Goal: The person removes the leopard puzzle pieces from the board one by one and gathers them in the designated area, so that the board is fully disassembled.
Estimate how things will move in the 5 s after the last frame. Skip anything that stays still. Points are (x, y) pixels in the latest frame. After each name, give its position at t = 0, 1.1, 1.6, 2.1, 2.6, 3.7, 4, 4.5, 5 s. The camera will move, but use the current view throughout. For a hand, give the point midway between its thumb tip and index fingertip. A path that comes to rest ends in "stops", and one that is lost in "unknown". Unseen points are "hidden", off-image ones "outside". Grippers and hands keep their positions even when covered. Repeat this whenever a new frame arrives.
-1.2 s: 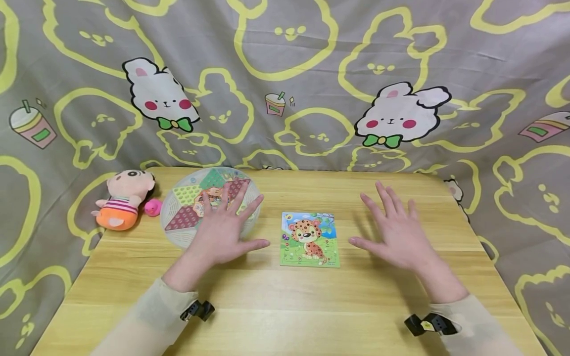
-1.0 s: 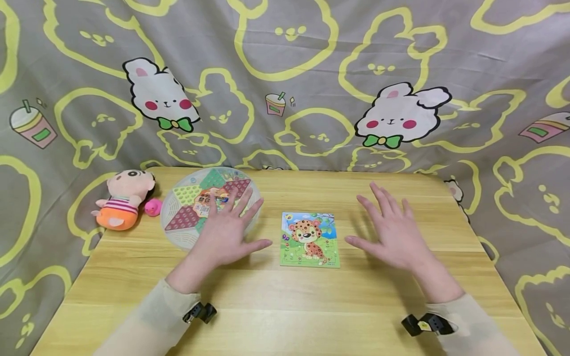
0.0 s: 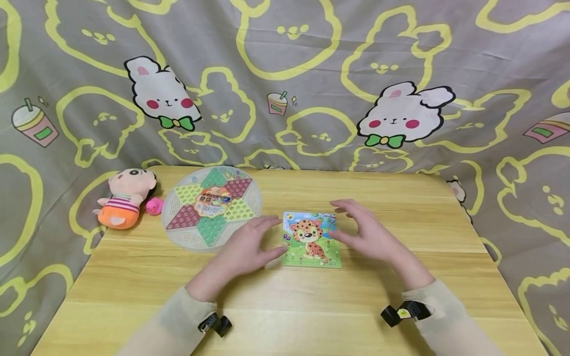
left hand: (284, 236) (296, 252) stops
right hand: (330, 219) (306, 218) (302, 217) (297, 218) (289, 222) stops

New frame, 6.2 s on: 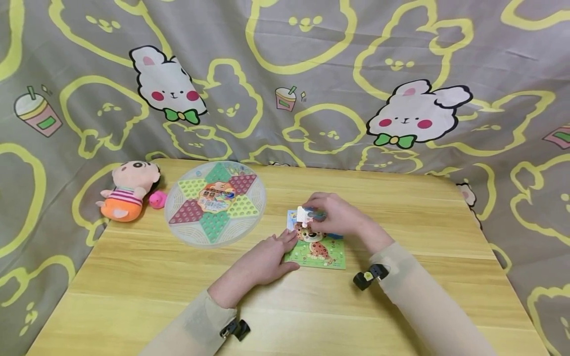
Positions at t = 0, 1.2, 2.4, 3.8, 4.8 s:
puzzle piece with sun and leopard ear: (304, 216) (358, 219) (376, 224) (374, 224) hidden
right hand: (305, 217) (361, 221) (381, 225) (377, 224) (335, 221)

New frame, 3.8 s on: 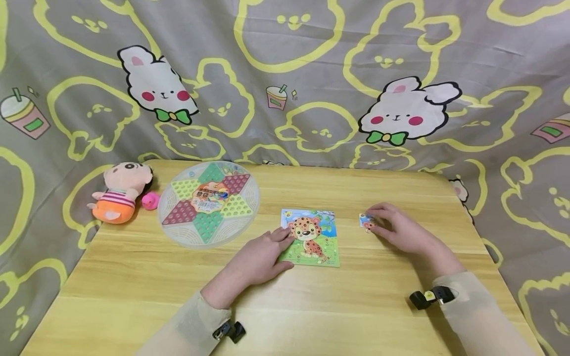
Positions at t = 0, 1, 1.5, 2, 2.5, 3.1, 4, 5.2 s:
left hand: (296, 253) (321, 253) stops
right hand: (370, 222) (328, 219) (310, 221) (304, 222) (304, 221) (304, 222) (308, 220) (311, 220)

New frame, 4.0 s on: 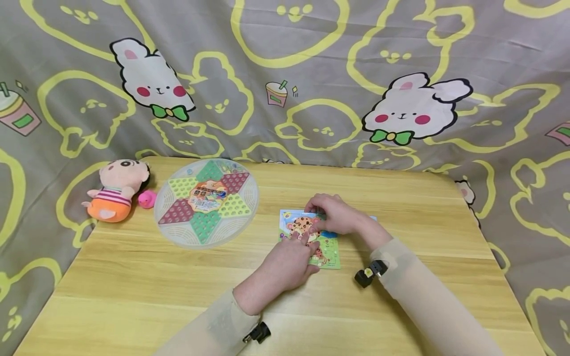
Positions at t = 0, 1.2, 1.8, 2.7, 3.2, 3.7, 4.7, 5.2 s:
puzzle piece with spotted leopard forehead: (306, 220) (310, 218) (322, 218) (362, 218) (385, 220) (399, 222) (394, 226) hidden
right hand: (308, 222) (311, 222) (321, 222) (362, 223) (384, 225) (397, 226) (397, 224) (368, 220)

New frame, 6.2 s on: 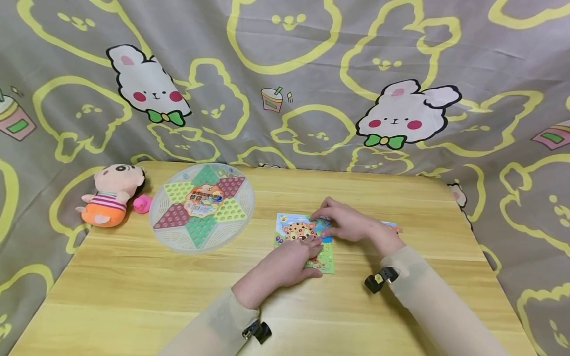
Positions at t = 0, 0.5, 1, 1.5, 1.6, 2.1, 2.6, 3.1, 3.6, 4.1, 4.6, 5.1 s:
puzzle piece with blue sky and leaves: (321, 224) (321, 224) (321, 224) (320, 225) (320, 224) (322, 223) (349, 223) (384, 222) (409, 224) (419, 229) stops
right hand: (316, 228) (316, 229) (320, 228) (319, 227) (319, 227) (325, 224) (353, 224) (389, 222) (414, 224) (423, 229) (424, 232) (416, 227)

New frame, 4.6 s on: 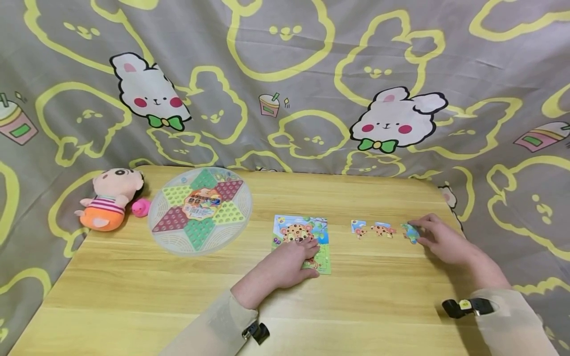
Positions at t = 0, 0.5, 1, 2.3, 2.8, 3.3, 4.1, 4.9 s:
left hand: (321, 262) (320, 262) (304, 259) (284, 267) stops
right hand: (416, 232) (408, 226) (362, 225) (286, 242) stops

